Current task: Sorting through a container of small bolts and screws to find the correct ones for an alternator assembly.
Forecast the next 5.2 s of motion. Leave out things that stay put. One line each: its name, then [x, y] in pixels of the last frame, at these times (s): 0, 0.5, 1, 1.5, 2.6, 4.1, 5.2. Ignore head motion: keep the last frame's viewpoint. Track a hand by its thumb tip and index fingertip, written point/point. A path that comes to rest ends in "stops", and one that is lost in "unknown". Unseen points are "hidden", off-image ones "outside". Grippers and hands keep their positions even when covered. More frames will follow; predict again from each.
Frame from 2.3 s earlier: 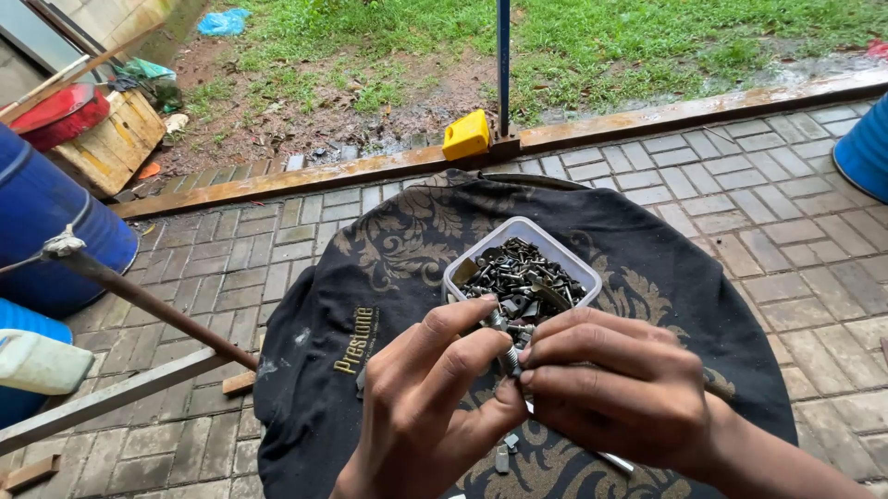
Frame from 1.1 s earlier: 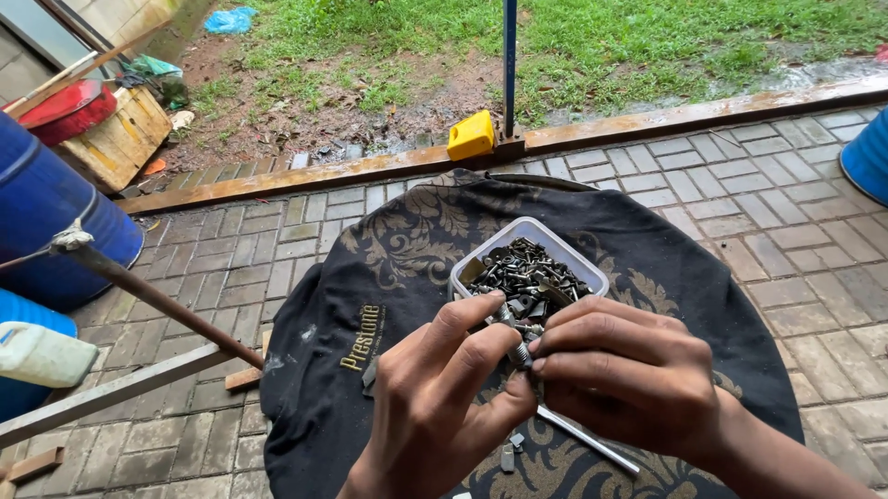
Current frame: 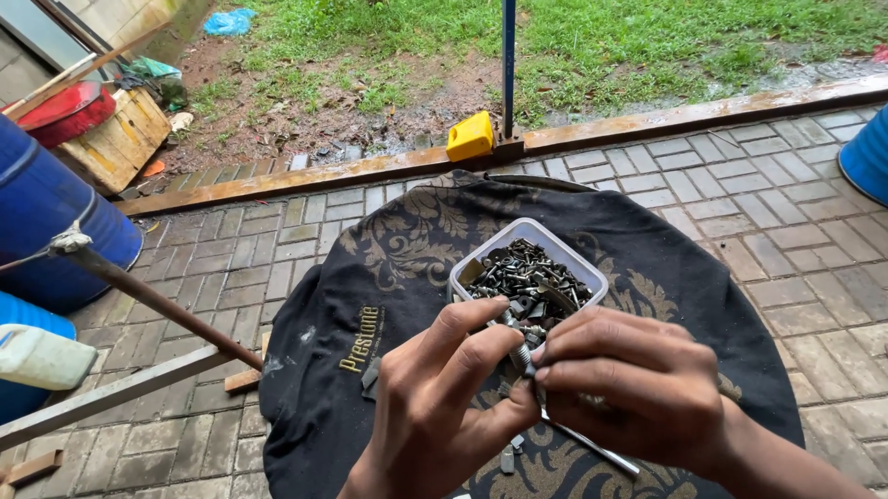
right hand: [533, 396]/[542, 380] [534, 384]/[540, 375] [533, 394]/[542, 381] [535, 398]/[544, 380] [529, 396]/[542, 385] [534, 383]/[547, 375] [544, 380]/[557, 365]

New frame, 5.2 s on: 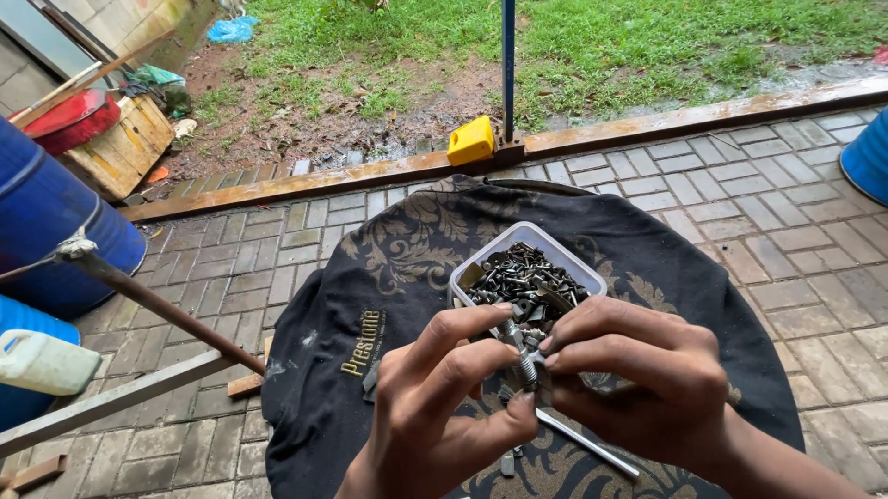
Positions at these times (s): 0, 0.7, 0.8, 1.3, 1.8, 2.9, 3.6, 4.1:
left hand: [537, 383]/[510, 360] [543, 380]/[515, 360] [542, 379]/[515, 357] [542, 375]/[515, 354] [541, 369]/[542, 381] [536, 370]/[513, 341] stops
right hand: [541, 382]/[554, 368] [539, 393]/[555, 387] [537, 387]/[553, 385] [536, 387]/[557, 383] [539, 377]/[559, 379] [529, 379]/[555, 373] [527, 381]/[546, 375] [530, 381]/[546, 375]

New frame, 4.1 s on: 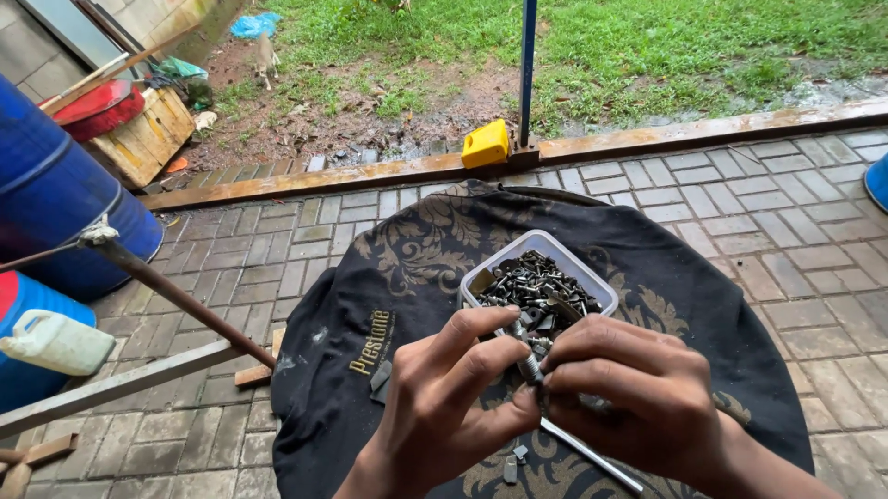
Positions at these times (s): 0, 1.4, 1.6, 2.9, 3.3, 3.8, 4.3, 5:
large threaded steel bolt: [530, 366] [521, 372] [522, 371] [522, 383] [521, 383] [527, 385] [530, 387] [529, 393]
left hand: [546, 381]/[518, 353] [513, 365]/[516, 353] [513, 364]/[516, 353] [535, 384]/[524, 363] [533, 381]/[523, 361] [537, 410]/[520, 359] [543, 424]/[512, 364] [547, 401]/[535, 365]
right hand: [538, 393]/[554, 388] [527, 386]/[540, 384] [529, 383]/[542, 383] [527, 397]/[546, 404] [525, 400]/[545, 401] [547, 383]/[559, 373] [567, 394]/[567, 388] [537, 416]/[538, 396]

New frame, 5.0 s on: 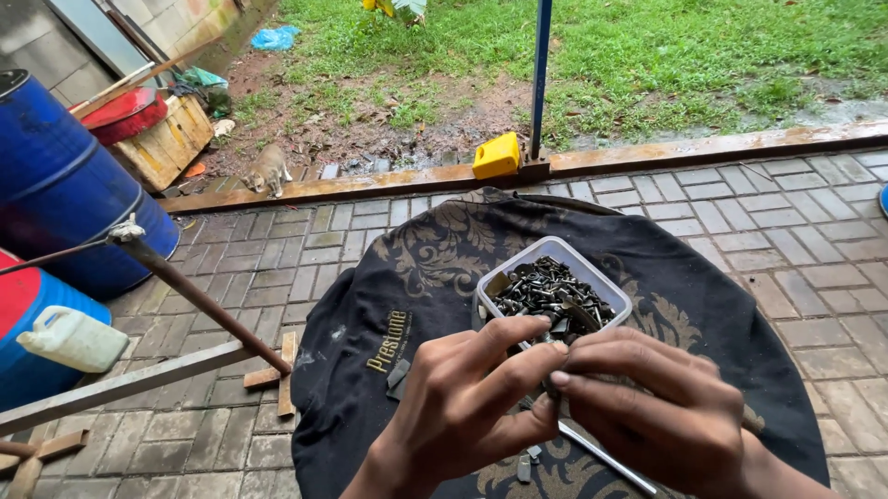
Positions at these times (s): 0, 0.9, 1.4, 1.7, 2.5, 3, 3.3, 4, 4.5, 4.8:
right hand: [558, 402]/[559, 384] [559, 409]/[559, 390] [559, 406]/[559, 390] [570, 393]/[560, 372] [563, 385]/[566, 378] [568, 381]/[567, 372] [565, 394]/[563, 379] [571, 384]/[576, 377] [571, 382]/[569, 376] [566, 399]/[559, 384]

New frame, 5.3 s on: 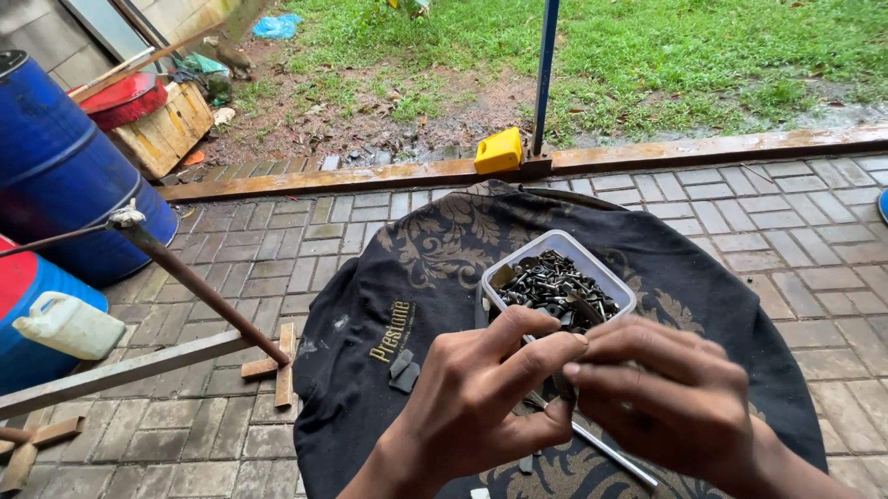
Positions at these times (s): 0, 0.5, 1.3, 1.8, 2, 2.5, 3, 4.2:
right hand: [575, 393]/[571, 378] [569, 388]/[568, 380] [568, 395]/[570, 387] [563, 399]/[566, 384] [568, 379]/[571, 373] [570, 371]/[579, 368] [571, 374]/[576, 371] [564, 399]/[566, 389]

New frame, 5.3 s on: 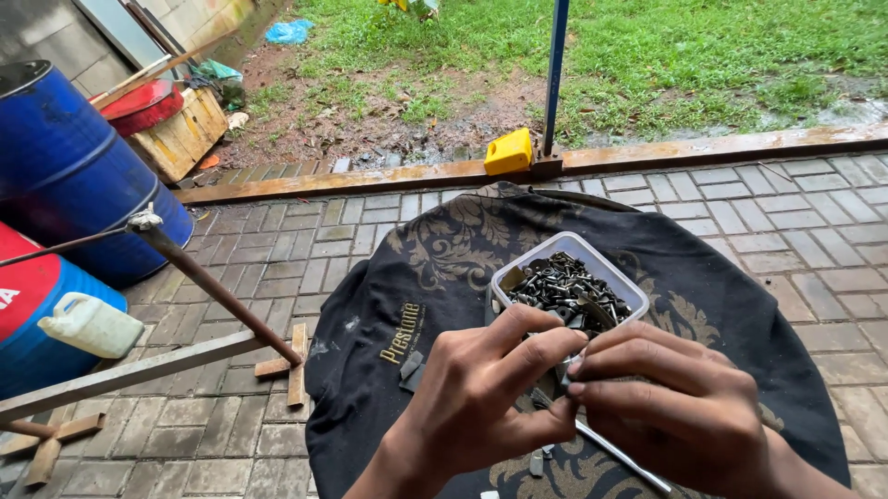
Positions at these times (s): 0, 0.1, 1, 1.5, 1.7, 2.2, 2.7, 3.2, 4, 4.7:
right hand: [577, 406]/[583, 396] [581, 400]/[580, 388] [585, 388]/[577, 373] [582, 380]/[585, 376] [581, 393]/[580, 382] [583, 385]/[585, 379] [586, 381]/[592, 381] [581, 390]/[584, 379] [571, 399]/[572, 379] [589, 377]/[586, 369]

